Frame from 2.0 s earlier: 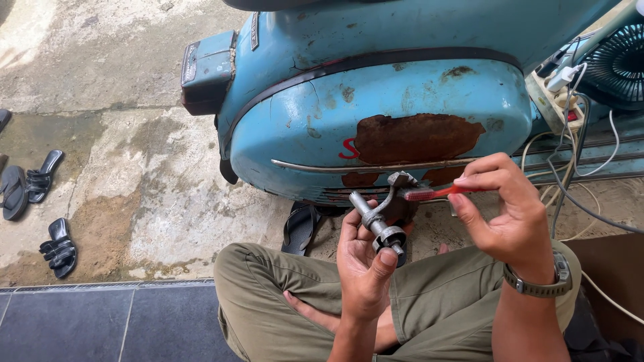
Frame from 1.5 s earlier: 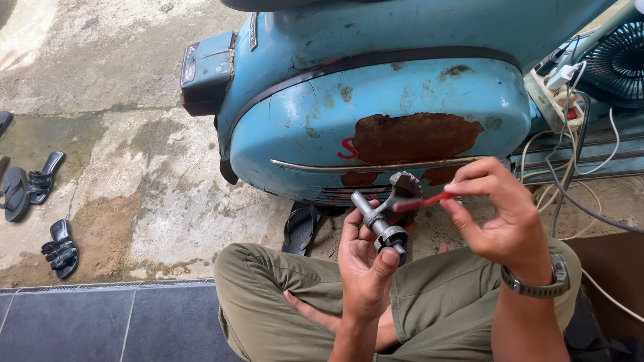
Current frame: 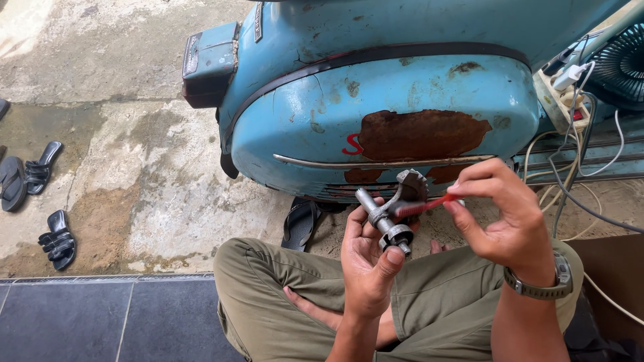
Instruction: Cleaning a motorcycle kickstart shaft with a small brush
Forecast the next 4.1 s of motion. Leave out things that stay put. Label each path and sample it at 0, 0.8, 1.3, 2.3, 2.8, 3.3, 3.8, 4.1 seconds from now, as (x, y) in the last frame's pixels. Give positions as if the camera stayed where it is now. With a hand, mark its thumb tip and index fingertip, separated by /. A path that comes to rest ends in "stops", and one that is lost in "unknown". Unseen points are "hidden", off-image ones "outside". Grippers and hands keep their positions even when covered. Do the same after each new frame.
small red toothbrush: (435, 203) (436, 205) (446, 190) (448, 193) (435, 202) (437, 204) (448, 192) (444, 195)
right hand: (449, 201)/(454, 190) (447, 203)/(452, 192) (459, 190)/(465, 180) (459, 193)/(465, 183) (449, 198)/(453, 188) (450, 202)/(455, 189) (462, 192)/(468, 182) (457, 196)/(463, 186)

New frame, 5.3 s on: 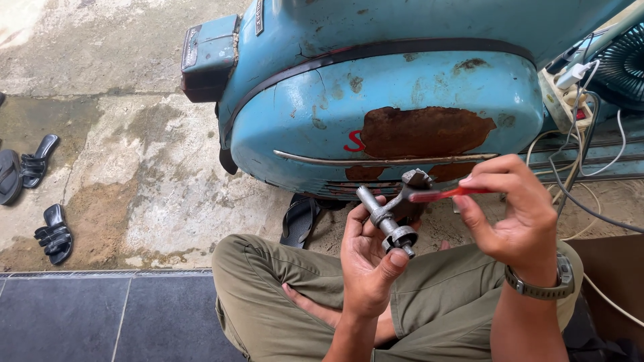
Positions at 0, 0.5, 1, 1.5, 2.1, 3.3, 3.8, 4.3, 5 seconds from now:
small red toothbrush: (448, 193) (436, 208) (451, 195) (438, 203) (435, 207) (442, 202) (451, 194) (436, 210) (426, 205)
right hand: (459, 193)/(466, 185) (450, 206)/(454, 195) (462, 194)/(469, 185) (451, 200)/(458, 189) (450, 205)/(456, 192) (454, 199)/(460, 189) (463, 193)/(471, 183) (449, 207)/(452, 197) (442, 199)/(444, 190)

